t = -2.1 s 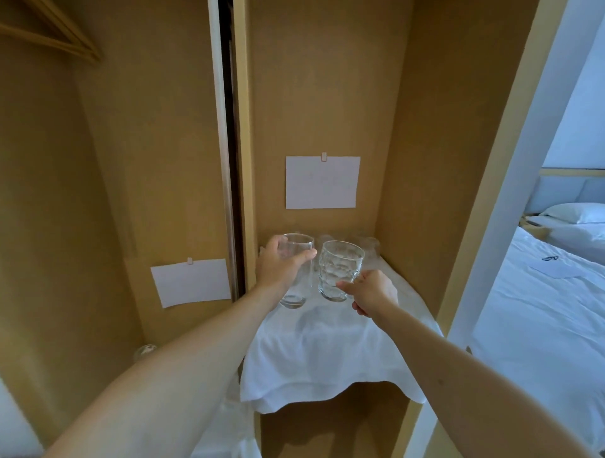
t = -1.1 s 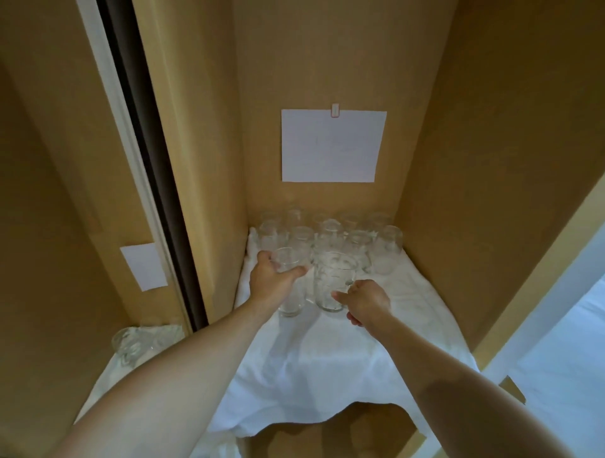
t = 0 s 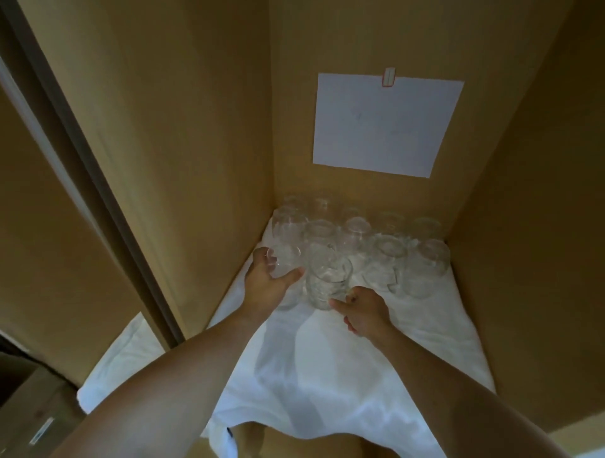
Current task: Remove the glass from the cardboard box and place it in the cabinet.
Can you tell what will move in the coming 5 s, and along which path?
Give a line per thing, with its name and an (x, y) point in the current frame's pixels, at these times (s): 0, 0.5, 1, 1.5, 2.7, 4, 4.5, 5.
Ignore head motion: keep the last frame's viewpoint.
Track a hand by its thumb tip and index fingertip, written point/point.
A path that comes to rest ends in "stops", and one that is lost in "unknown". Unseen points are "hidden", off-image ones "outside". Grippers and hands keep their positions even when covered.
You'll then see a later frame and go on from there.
tall clear glass tumbler: (285, 276) (281, 262) (270, 258) (275, 260) (280, 266) stops
dimpled glass mug: (329, 281) (330, 281) (331, 281) (334, 282) (339, 286) (320, 281) (313, 274) (313, 271)
left hand: (305, 270)/(276, 250) (299, 286)/(270, 268) (283, 280)/(261, 251) (267, 267)/(276, 249) (279, 261)/(295, 235) (282, 262)/(296, 233) (280, 263)/(295, 228) (295, 260)/(296, 216)
right hand: (327, 298)/(348, 305) (320, 299)/(338, 280) (322, 300)/(340, 282) (325, 302)/(341, 283) (337, 293)/(344, 270) (306, 290)/(322, 253) (304, 281)/(313, 240) (309, 276)/(318, 232)

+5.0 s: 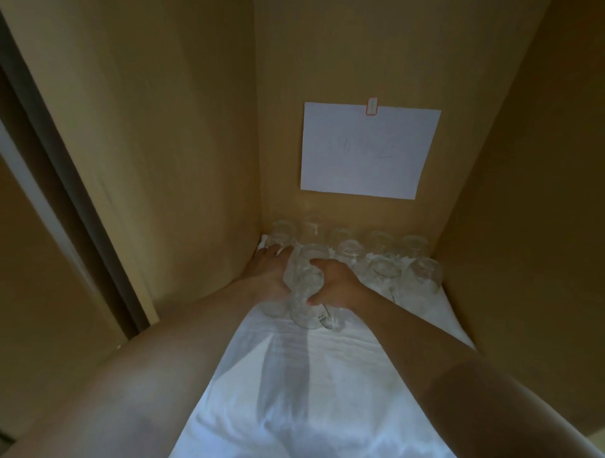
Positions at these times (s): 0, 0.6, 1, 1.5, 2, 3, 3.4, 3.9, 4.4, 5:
left hand: (293, 289)/(289, 243) (307, 284)/(298, 236) (315, 299)/(302, 249) (243, 352)/(224, 289) outside outside outside outside (24, 325)/(41, 287) (100, 350)/(109, 325)
right hand: (308, 304)/(313, 258) (320, 286)/(329, 250) (325, 301)/(328, 271) (256, 355)/(264, 316) outside/(104, 427) outside/(15, 373) (7, 354)/(39, 316) outside/(29, 305) (34, 342)/(70, 320) (119, 362)/(145, 349)

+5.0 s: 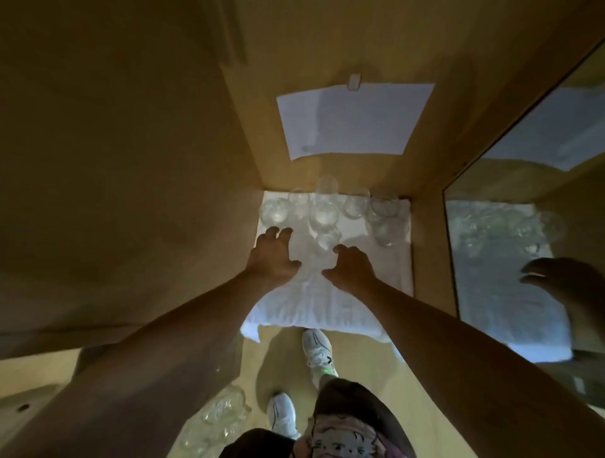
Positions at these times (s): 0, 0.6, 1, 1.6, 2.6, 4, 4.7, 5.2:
dimpled glass mug: (275, 212) (275, 212) (275, 212) (273, 216) (291, 239) hidden hidden hidden
tall clear glass tumbler: (328, 238) (328, 238) (328, 238) (328, 238) (351, 241) hidden hidden hidden
left hand: (300, 262)/(288, 227) (295, 251)/(279, 234) (289, 243)/(269, 234) (281, 233)/(279, 236) (284, 245)/(285, 254) unknown
right hand: (324, 270)/(337, 249) (319, 255)/(338, 238) (313, 254)/(341, 237) (312, 252)/(338, 237) (325, 258)/(360, 232) unknown

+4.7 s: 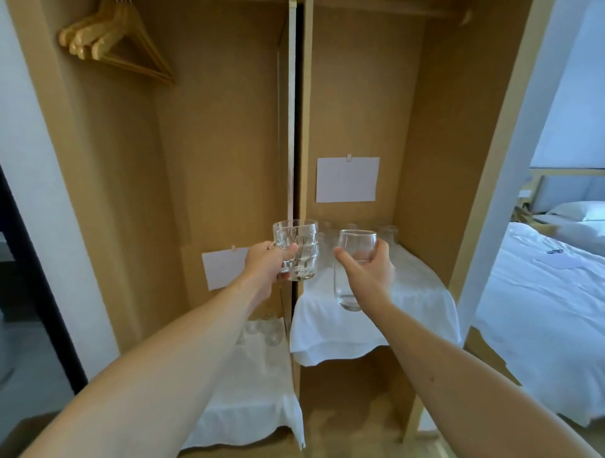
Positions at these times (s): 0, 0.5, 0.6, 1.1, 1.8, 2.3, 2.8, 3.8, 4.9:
dimpled glass mug: (297, 249) (347, 249) (353, 249) (362, 243) (380, 240) (380, 249) (382, 257) (377, 259) (365, 252)
tall clear glass tumbler: (354, 269) (401, 269) (405, 266) (405, 251) (421, 237) (416, 244) (408, 253) (405, 258) (402, 254)
left hand: (296, 246)/(290, 249) (348, 248)/(337, 251) (354, 249)/(345, 251) (362, 243)/(353, 246) (381, 237)/(372, 239) (385, 245)/(368, 247) (385, 255)/(379, 255) (389, 262)/(371, 253) (368, 258)/(368, 240)
right hand: (336, 247)/(360, 251) (387, 248)/(412, 246) (390, 245)/(414, 244) (392, 234)/(411, 236) (410, 226)/(421, 230) (406, 232)/(414, 230) (394, 245)/(409, 243) (394, 252)/(408, 250) (396, 263)/(400, 252)

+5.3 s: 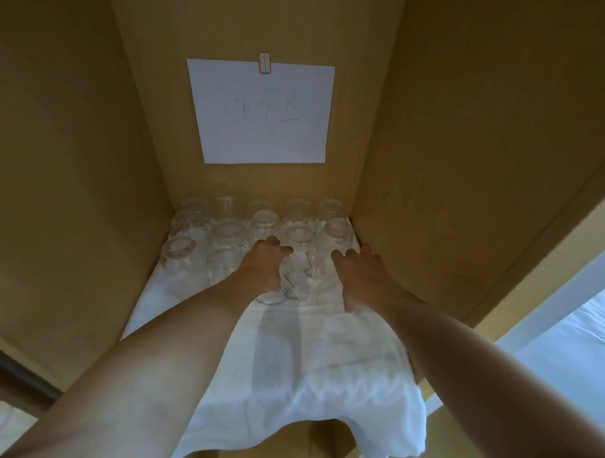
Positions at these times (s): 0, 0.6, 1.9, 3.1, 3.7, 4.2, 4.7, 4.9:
tall clear glass tumbler: (348, 283) (318, 284) (311, 282) (311, 282) (311, 282) (311, 282) hidden hidden
left hand: (278, 290)/(289, 246) (275, 287)/(287, 243) (279, 285)/(280, 238) (175, 379)/(144, 317) outside outside outside outside
right hand: (348, 312)/(339, 265) (323, 297)/(309, 260) (303, 299)/(292, 239) (198, 394)/(192, 303) outside outside outside outside

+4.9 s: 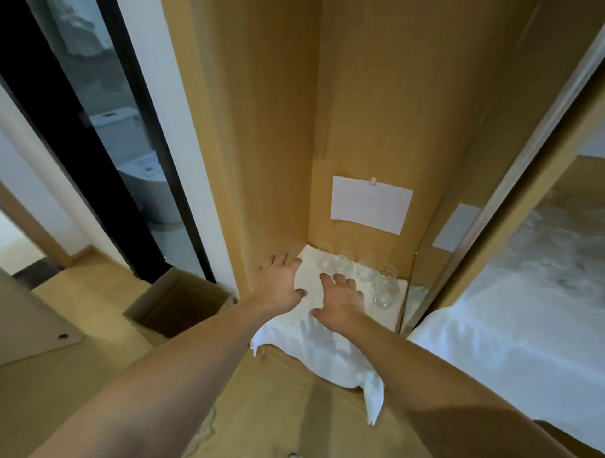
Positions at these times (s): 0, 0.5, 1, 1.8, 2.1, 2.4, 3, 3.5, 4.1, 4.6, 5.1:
slim clear glass tumbler: (325, 257) (325, 257) (325, 257) (325, 257) (325, 257) (325, 257) (324, 257) (322, 251) (326, 218) (323, 175) (316, 135)
dimpled glass mug: hidden (340, 266) (340, 266) (340, 266) (340, 266) (340, 266) (341, 269) (344, 265) (355, 230) (364, 189) (365, 148)
left hand: (306, 289)/(299, 256) (314, 259)/(309, 236) (321, 252)/(318, 234) (327, 253)/(322, 239) (328, 256)/(320, 240) (332, 259)/(328, 243) (329, 260)/(324, 246) (328, 255)/(324, 240) (333, 223)/(324, 207) (335, 174)/(318, 153) (330, 111)/(302, 97)
right hand: (310, 308)/(322, 277) (326, 272)/(338, 255) (329, 264)/(346, 255) (333, 266)/(349, 263) (331, 268)/(350, 264) (327, 271)/(353, 262) (331, 274)/(348, 268) (332, 270)/(351, 263) (340, 237)/(361, 227) (347, 192)/(380, 176) (343, 147)/(375, 132)

